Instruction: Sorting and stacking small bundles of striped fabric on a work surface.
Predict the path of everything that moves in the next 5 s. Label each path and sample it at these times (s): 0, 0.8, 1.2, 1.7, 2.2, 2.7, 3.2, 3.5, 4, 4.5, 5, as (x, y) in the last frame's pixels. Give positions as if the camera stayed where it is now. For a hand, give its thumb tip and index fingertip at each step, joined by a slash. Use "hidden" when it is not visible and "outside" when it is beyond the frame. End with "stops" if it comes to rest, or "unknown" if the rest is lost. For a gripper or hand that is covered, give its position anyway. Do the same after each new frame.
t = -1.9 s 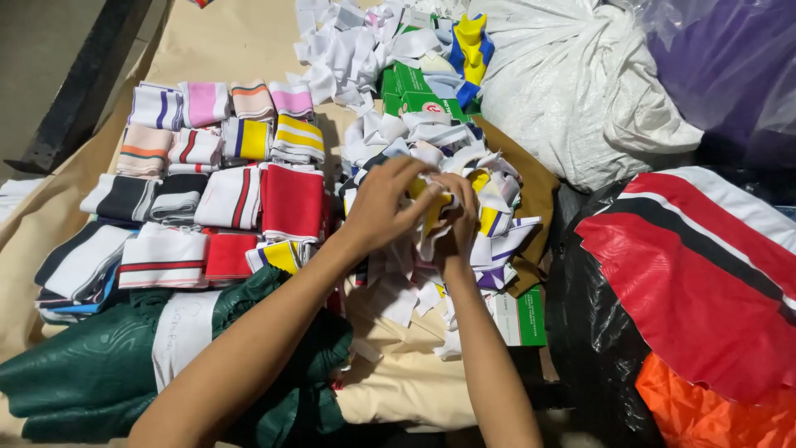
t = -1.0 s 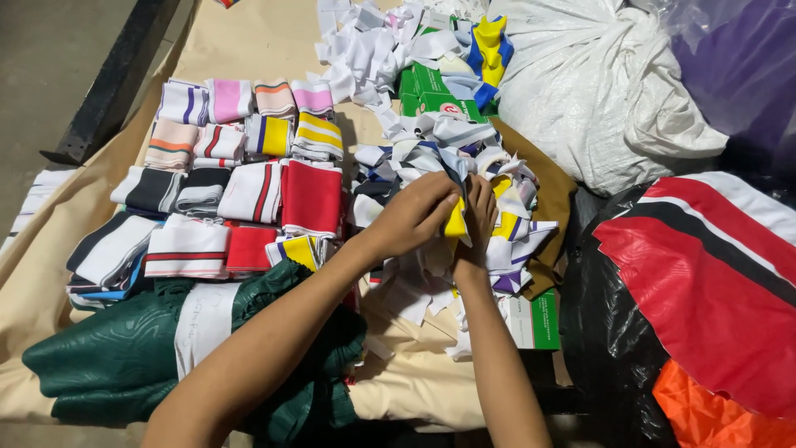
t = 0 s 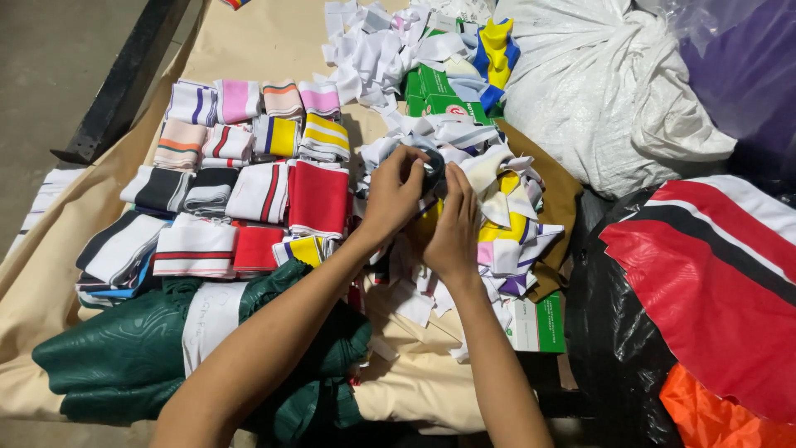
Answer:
left hand: (417, 161)/(427, 159) (419, 253)/(414, 167) (390, 237)/(410, 179) (437, 209)/(435, 164) (431, 177)/(430, 158) (462, 218)/(470, 201) (465, 205)/(438, 232) (458, 188)/(441, 238) (462, 176)/(443, 178) (442, 195)/(440, 186) (432, 182)/(425, 181)
right hand: (431, 209)/(446, 168) (440, 213)/(446, 174) (413, 289)/(434, 203) (451, 216)/(471, 178) (461, 210)/(476, 185) (429, 241)/(459, 207) (477, 199)/(472, 200) (473, 210)/(474, 210) (450, 206)/(476, 206) (454, 192)/(488, 179) (440, 229)/(450, 172)

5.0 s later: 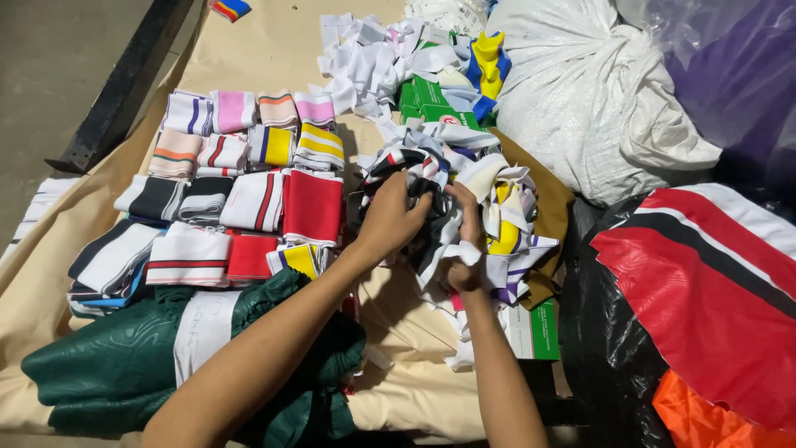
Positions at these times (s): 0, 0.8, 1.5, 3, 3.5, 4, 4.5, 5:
white fabric strip with black and grey stripes: hidden hidden hidden (379, 166) (379, 166) (379, 166) (383, 163) (390, 144)
heap of loose multicolored fabric strips: (448, 217) (447, 217) (451, 223) (453, 238) stops
left hand: (427, 193)/(421, 193) (434, 205)/(433, 186) (443, 235)/(424, 198) (429, 251)/(425, 211) (436, 251)/(424, 213) (460, 200)/(453, 209) (420, 252)/(429, 227) (442, 219)/(427, 225)
right hand: (436, 240)/(446, 184) (461, 205)/(473, 190) (470, 179)/(476, 145) (435, 178)/(440, 157) (401, 176)/(400, 167) (459, 220)/(454, 215) (383, 175)/(402, 155) (406, 139)/(403, 132)

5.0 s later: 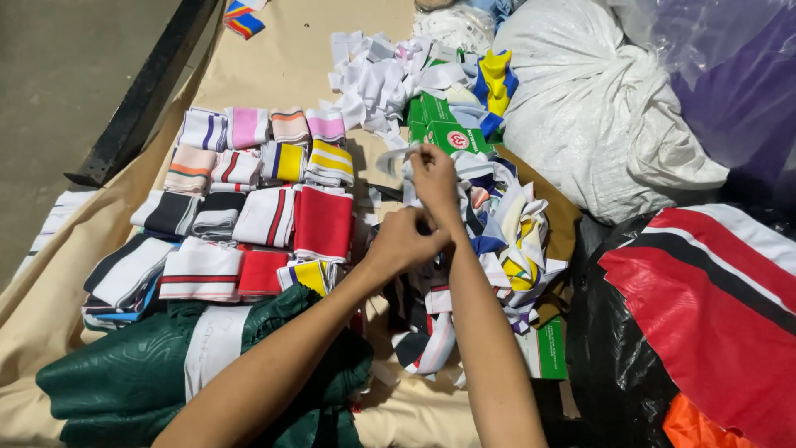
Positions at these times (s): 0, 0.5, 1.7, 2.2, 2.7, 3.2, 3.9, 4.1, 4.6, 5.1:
white fabric strip with black and grey stripes: (398, 158) (452, 219) (453, 195) (464, 219) (459, 206) (462, 217) (477, 247) (479, 269) (478, 235) (452, 224)
left hand: (449, 234)/(434, 239) (433, 193)/(437, 210) (453, 203)/(445, 214) (472, 231)/(472, 225) (481, 258)/(455, 206) (447, 239)/(453, 221) (464, 253)/(473, 239) (469, 270)/(468, 267) (467, 249)/(460, 233) (463, 238)/(437, 234)
right hand: (413, 153)/(411, 147) (464, 214)/(457, 217) (463, 221)/(453, 204) (462, 227)/(456, 197) (465, 216)/(455, 219) (498, 222)/(484, 228) (458, 266)/(459, 272) (453, 226)/(465, 201) (465, 225)/(479, 202) (454, 224)/(455, 209)

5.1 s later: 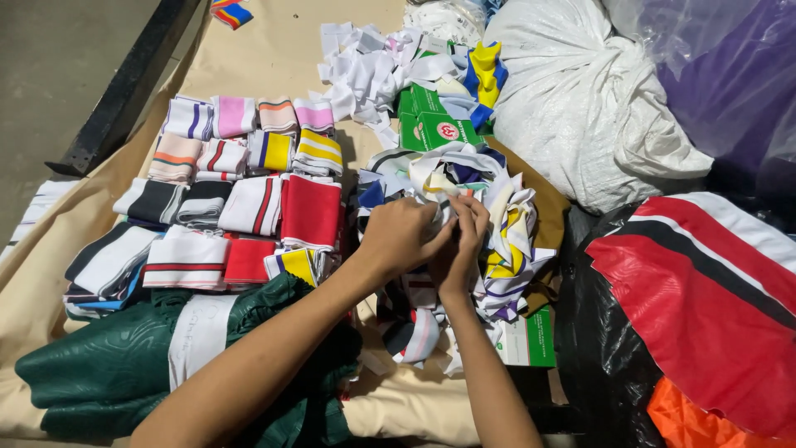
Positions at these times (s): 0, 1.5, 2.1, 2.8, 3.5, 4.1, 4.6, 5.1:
white fabric strip with black and grey stripes: (442, 218) (416, 200) (428, 200) (438, 215) (439, 216) (442, 219) (444, 218) (451, 220)
left hand: (452, 231)/(426, 228) (427, 186)/(407, 216) (440, 189)/(435, 184) (427, 195)/(412, 185) (428, 195)/(393, 190) (416, 214)/(391, 197) (409, 199)/(401, 153) (447, 223)/(441, 218)
right hand: (444, 218)/(444, 203) (446, 211)/(450, 196) (441, 227)/(442, 210) (466, 219)/(458, 215) (466, 216)/(469, 201) (469, 218)/(468, 208) (476, 218)/(466, 206) (458, 215)/(465, 214)

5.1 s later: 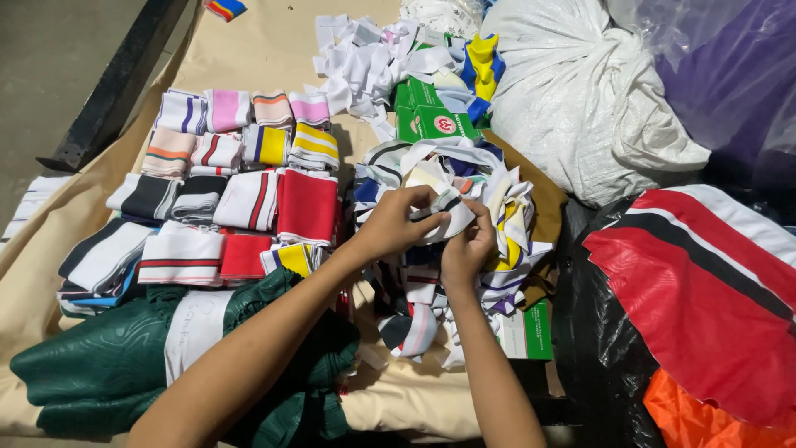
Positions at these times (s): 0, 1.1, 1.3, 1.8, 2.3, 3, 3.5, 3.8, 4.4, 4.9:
white fabric strip with black and grey stripes: (448, 213) (453, 203) (445, 211) (415, 180) (429, 203) (440, 203) (442, 201) (444, 195) (431, 189) (438, 204)
left hand: (444, 216)/(438, 211) (440, 218)/(431, 211) (441, 195)/(431, 204) (409, 154)/(410, 147) (410, 165)/(395, 197) (441, 206)/(433, 220) (445, 207)/(438, 210) (434, 229)/(419, 211) (421, 160)/(434, 143) (415, 153)/(391, 164)
right hand: (454, 208)/(462, 207) (482, 205)/(470, 200) (459, 214)/(449, 233) (416, 220)/(417, 227) (457, 201)/(448, 199) (455, 206)/(451, 190) (461, 200)/(453, 188) (487, 205)/(480, 196) (477, 198)/(453, 197) (484, 198)/(458, 200)

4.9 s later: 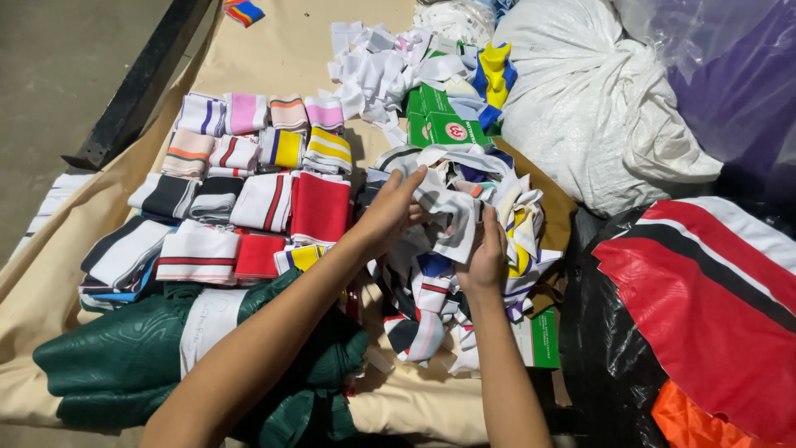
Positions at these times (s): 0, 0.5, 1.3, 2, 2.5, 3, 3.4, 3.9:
white fabric strip with black and grey stripes: (448, 217) (438, 209) (425, 206) (456, 206) (446, 214) (441, 209) (446, 211) (443, 223)
left hand: (427, 166)/(402, 176) (449, 180)/(428, 164) (460, 207)/(442, 217) (440, 225)/(438, 204) (434, 216)/(439, 187) (433, 221)/(440, 164) (423, 198)/(433, 171) (438, 223)/(433, 181)
right hand: (494, 211)/(468, 212) (491, 208)/(465, 191) (462, 217)/(441, 221) (513, 217)/(508, 208) (477, 206)/(459, 213) (478, 216)/(454, 228) (450, 213)/(445, 221) (430, 241)/(427, 244)

